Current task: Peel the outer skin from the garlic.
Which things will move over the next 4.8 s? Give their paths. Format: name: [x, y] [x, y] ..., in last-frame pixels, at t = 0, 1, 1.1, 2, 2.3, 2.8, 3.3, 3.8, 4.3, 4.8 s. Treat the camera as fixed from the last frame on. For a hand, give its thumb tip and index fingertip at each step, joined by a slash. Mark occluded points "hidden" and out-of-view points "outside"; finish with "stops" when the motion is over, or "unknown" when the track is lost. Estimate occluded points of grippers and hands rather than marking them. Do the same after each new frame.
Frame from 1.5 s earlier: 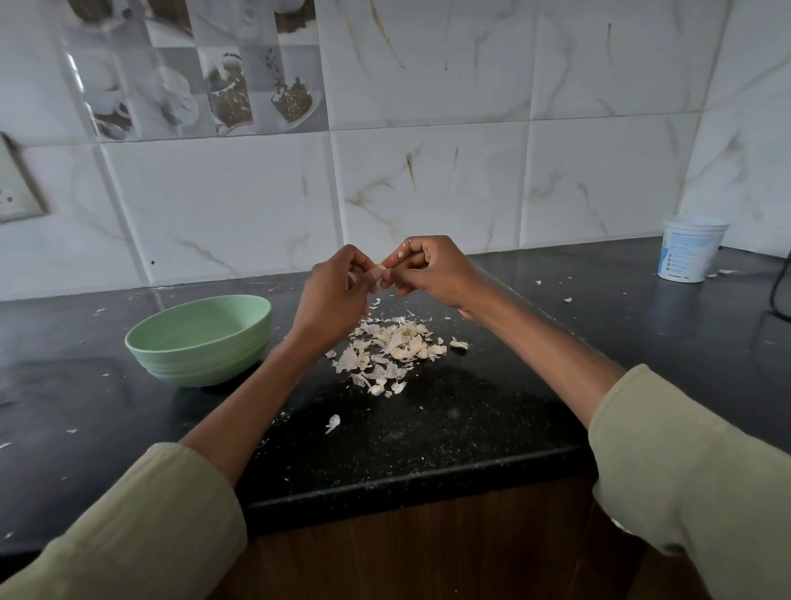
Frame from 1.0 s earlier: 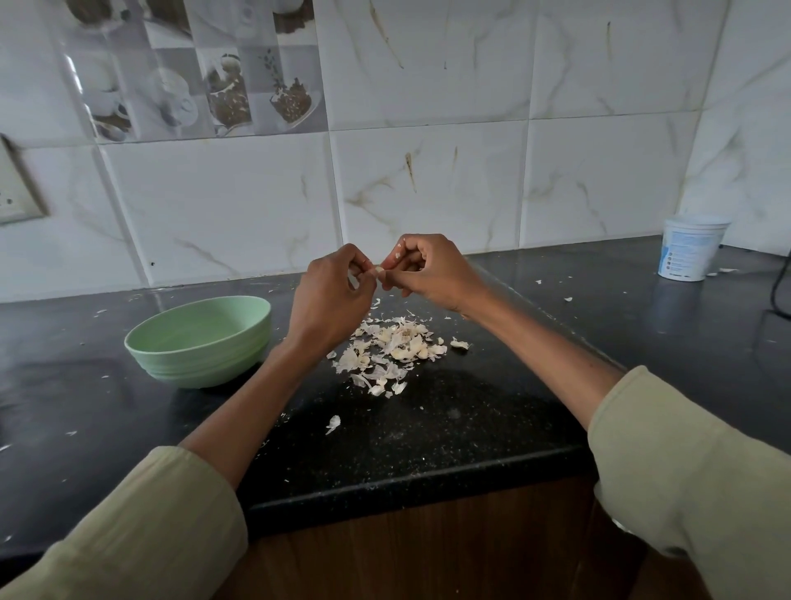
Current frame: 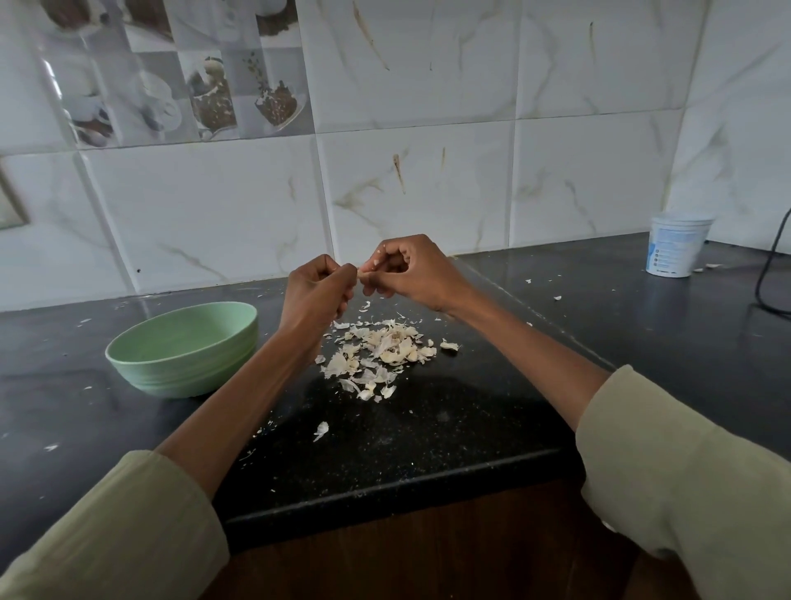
small garlic clove: [360, 273] [365, 273] [365, 273] [365, 264] [372, 255] [372, 262] [368, 262] [367, 258] [366, 265] [373, 260]
left hand: [350, 279]/[350, 282] [351, 268]/[359, 278] [350, 272]/[359, 282] [353, 266]/[359, 280] [380, 287]/[375, 292] [371, 259]/[364, 273] [368, 267]/[360, 269] [357, 265]/[358, 269] [357, 269]/[366, 275] [373, 278]/[361, 287]
right hand: [364, 279]/[370, 276] [369, 275]/[380, 274] [369, 276]/[382, 273] [375, 271]/[373, 262] stops

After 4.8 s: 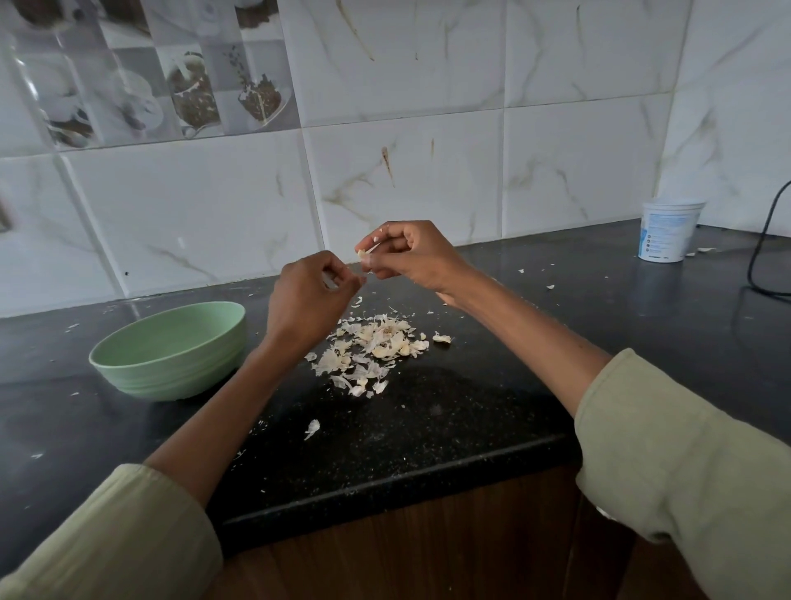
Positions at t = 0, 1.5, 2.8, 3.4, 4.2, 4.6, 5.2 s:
small garlic clove: [362, 254] [357, 261] [326, 270] [330, 275] hidden hidden [352, 256]
left hand: [362, 273]/[350, 282] [360, 265]/[362, 275] [295, 247]/[322, 277] [303, 260]/[343, 279] [318, 239]/[360, 263] [309, 235]/[346, 257] [349, 248]/[351, 252]
right hand: [368, 263]/[366, 253] [361, 253]/[364, 260] [329, 285]/[327, 261] [335, 287]/[335, 280] [355, 277]/[354, 274] [352, 261]/[348, 267] [353, 230]/[365, 277]

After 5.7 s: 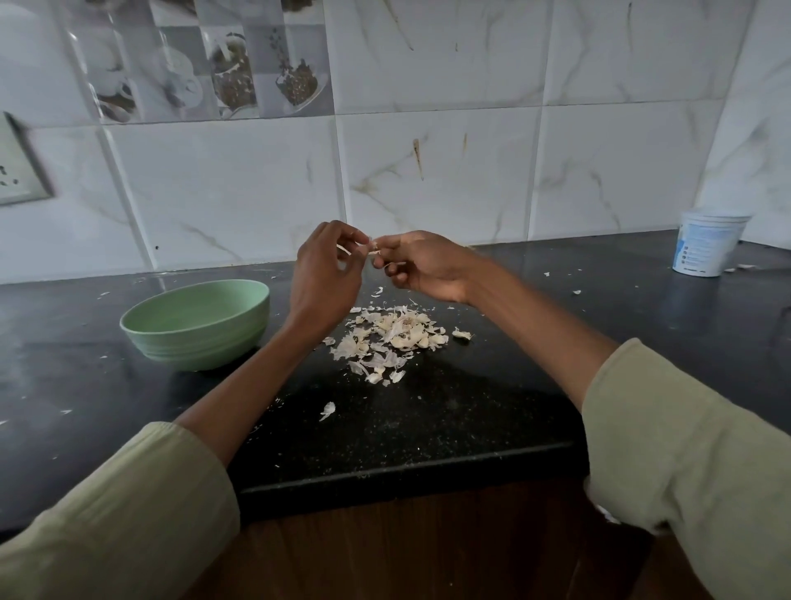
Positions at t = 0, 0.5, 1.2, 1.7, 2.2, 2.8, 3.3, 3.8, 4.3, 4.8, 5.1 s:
left hand: [365, 246]/[365, 242] [360, 255]/[364, 240] [392, 253]/[385, 252] [382, 258]/[376, 254] [364, 265]/[365, 270] [376, 256]/[366, 268] [369, 249]/[373, 262] [384, 258]/[370, 247] [371, 240]/[374, 259] [349, 251]/[363, 261] [320, 216]/[318, 239]
right hand: [382, 257]/[367, 256] [380, 248]/[369, 234] [411, 238]/[395, 245] [385, 211]/[352, 249] [368, 257]/[376, 257] [373, 262]/[380, 253] [383, 250]/[383, 242] [382, 241]/[380, 240] [378, 253]/[375, 240] [389, 251]/[381, 242] [383, 272]/[381, 265]

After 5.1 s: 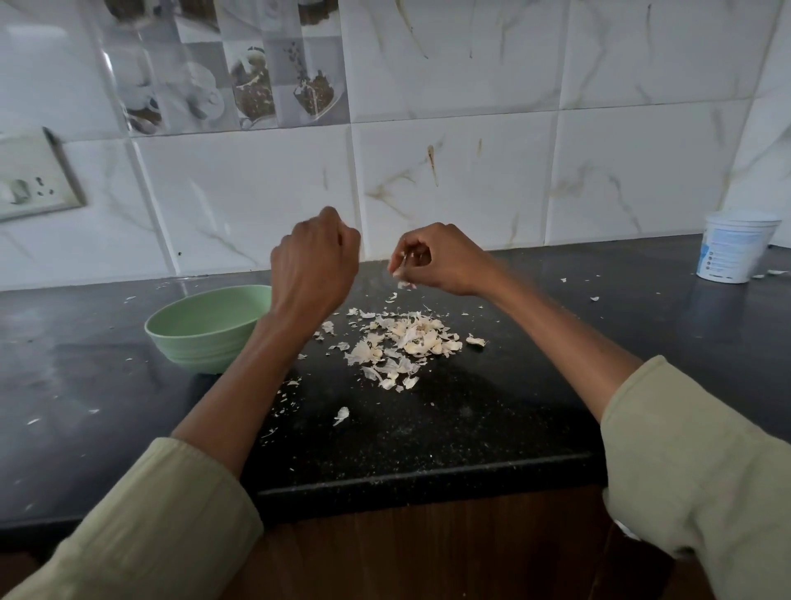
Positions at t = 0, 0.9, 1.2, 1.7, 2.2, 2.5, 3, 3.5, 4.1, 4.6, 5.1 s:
small garlic clove: hidden hidden hidden hidden hidden hidden [402, 264] [399, 258] [428, 310] [437, 313] [399, 258]
left hand: [337, 224]/[334, 246] [356, 276]/[356, 296] [366, 291]/[379, 294] [364, 276]/[385, 276] [374, 273]/[389, 273] [378, 280]/[394, 279] [400, 270]/[405, 273] [401, 259]/[397, 254] [386, 289]/[401, 291] [390, 292]/[402, 294] [399, 258]/[392, 267]
right hand: [397, 278]/[395, 271] [407, 319]/[402, 307] [404, 326]/[392, 319] [380, 353]/[378, 343] [428, 311]/[442, 304] [437, 312]/[439, 304] [410, 268]/[413, 259] [408, 259]/[403, 263] [428, 309]/[433, 300] [439, 316]/[441, 308] [410, 263]/[410, 254]

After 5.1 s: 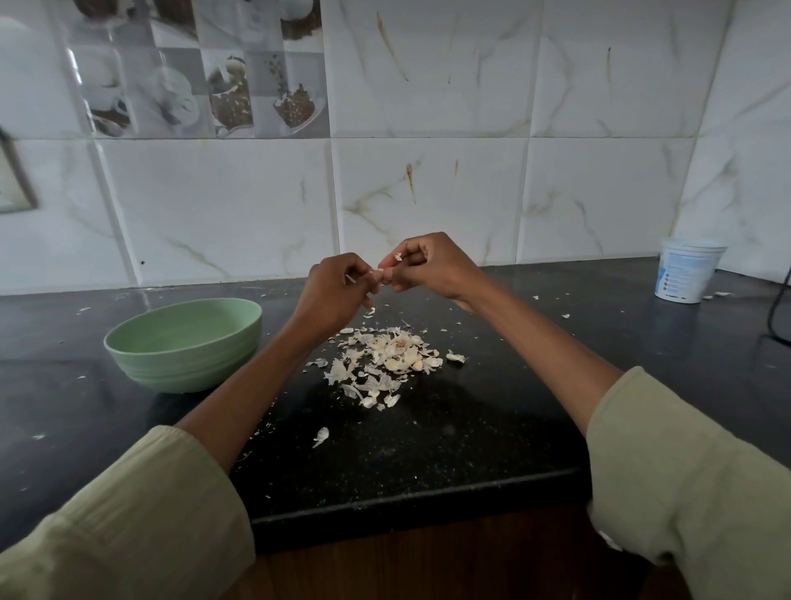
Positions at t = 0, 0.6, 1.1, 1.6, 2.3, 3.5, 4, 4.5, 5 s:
small garlic clove: [378, 273] [378, 270] [371, 274] [368, 269] [368, 255] [374, 256] [370, 256] [373, 249] [369, 255]
left hand: [379, 273]/[372, 282] [374, 268]/[366, 270] [364, 274]/[365, 276] [355, 282]/[366, 275] [365, 257]/[368, 264] [372, 256]/[365, 257] [369, 259]/[363, 258] [367, 256]/[368, 254] [362, 256]/[365, 267]
right hand: [390, 278]/[389, 269] [384, 274]/[386, 265] [377, 281]/[381, 272] [371, 273]/[375, 269] [379, 263]/[372, 257] [381, 264]/[381, 252] [376, 265]/[377, 254] [382, 256]/[382, 246] [374, 258]/[379, 247]

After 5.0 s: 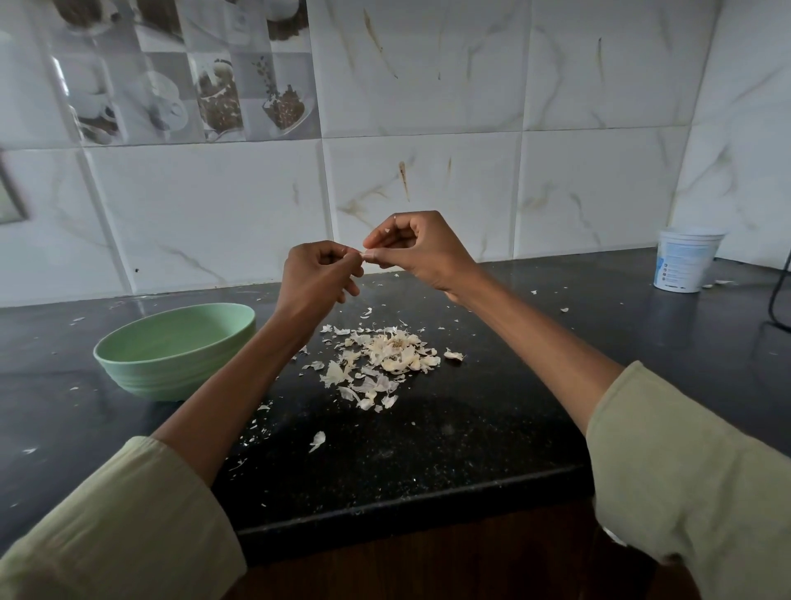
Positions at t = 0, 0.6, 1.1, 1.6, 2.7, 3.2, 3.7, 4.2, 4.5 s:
small garlic clove: [362, 255] [361, 252] [370, 251] [370, 250] [363, 252] [352, 247] [345, 246] [354, 247] [354, 250]
left hand: [355, 256]/[359, 267] [353, 255]/[361, 267] [353, 259]/[368, 265] [370, 254]/[365, 261] [356, 243]/[358, 263] [350, 240]/[352, 262] [345, 254]/[355, 265] [348, 243]/[356, 262] [348, 253]/[355, 270]
right hand: [367, 257]/[373, 246] [372, 252]/[369, 248] [376, 247]/[371, 248] [381, 247]/[382, 248] [365, 260]/[372, 257] [358, 247]/[367, 269] [352, 243]/[365, 268] [360, 243]/[358, 264] [361, 245]/[360, 267]

